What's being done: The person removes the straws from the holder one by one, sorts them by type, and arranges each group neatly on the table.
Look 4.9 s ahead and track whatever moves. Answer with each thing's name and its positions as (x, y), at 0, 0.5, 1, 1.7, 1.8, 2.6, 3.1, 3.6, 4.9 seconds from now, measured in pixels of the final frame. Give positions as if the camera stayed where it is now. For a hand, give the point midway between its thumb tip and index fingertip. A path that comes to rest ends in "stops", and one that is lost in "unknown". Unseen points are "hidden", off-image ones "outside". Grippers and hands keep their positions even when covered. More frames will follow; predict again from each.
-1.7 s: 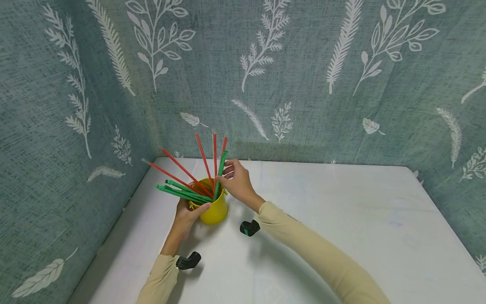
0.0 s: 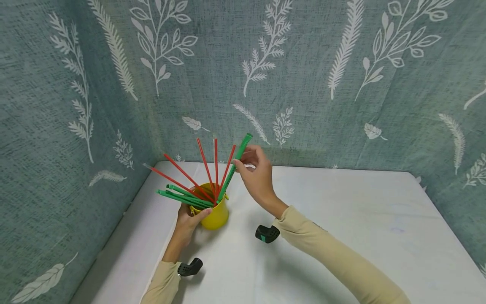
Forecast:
green wrapped straw: (234, 168) (250, 164) (256, 175) (261, 190) (262, 192) (261, 204) (261, 209) (260, 213) (260, 215)
right hand: (232, 155) (247, 147) (252, 153) (255, 166) (256, 167) (254, 180) (254, 186) (253, 191) (250, 190)

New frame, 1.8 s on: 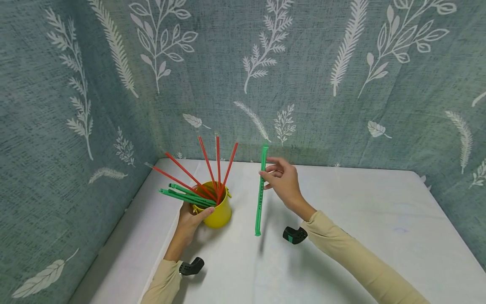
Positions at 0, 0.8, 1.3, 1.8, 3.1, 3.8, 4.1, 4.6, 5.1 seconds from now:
green wrapped straw: (261, 191) (260, 203) (260, 208) (258, 213) stops
right hand: (256, 166) (255, 178) (255, 184) (254, 189) (250, 188) (239, 178) (231, 178) (213, 182) (196, 188)

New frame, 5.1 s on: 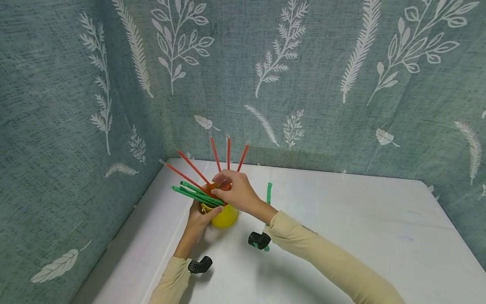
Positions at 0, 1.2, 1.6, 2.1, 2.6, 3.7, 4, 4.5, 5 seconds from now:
green wrapped straw: hidden (200, 192) (205, 192) (215, 177) (220, 166) (247, 147) (252, 149) (259, 152) (265, 157)
right hand: (207, 186) (193, 198) (197, 189) (206, 168) (213, 152) (243, 133) (249, 133) (256, 136) (262, 140)

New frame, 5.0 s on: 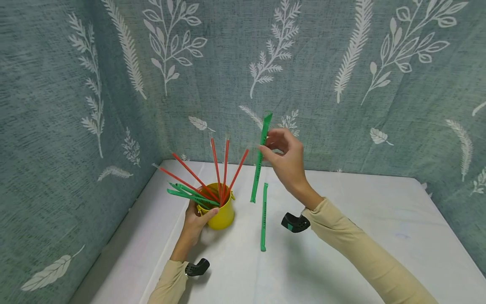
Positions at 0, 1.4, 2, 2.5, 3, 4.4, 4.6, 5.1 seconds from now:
green wrapped straw: (260, 158) (276, 183) (275, 195) (276, 202) (277, 205) (273, 216) stops
right hand: (256, 141) (269, 162) (269, 172) (269, 179) (270, 183) (267, 197) stops

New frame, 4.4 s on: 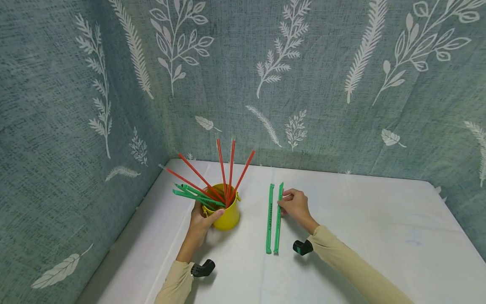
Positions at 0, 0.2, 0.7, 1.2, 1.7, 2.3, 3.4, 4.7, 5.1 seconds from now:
right hand: (273, 198) (273, 199) (273, 201) (273, 198) (267, 196) (259, 189) (238, 192) (198, 192) (192, 195)

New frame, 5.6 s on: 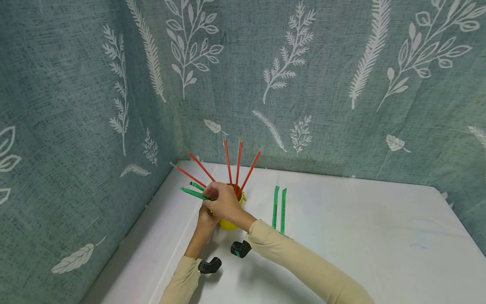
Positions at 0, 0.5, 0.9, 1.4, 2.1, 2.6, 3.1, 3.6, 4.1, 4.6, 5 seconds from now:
green wrapped straw: (205, 193) (209, 193) (219, 183) (224, 174) (239, 167) (256, 165) (263, 169) (273, 174) (282, 178) (288, 186) (292, 192)
right hand: (198, 197) (204, 194) (213, 183) (217, 169) (234, 162) (250, 159) (258, 162) (269, 164) (277, 169) (283, 175) (287, 180)

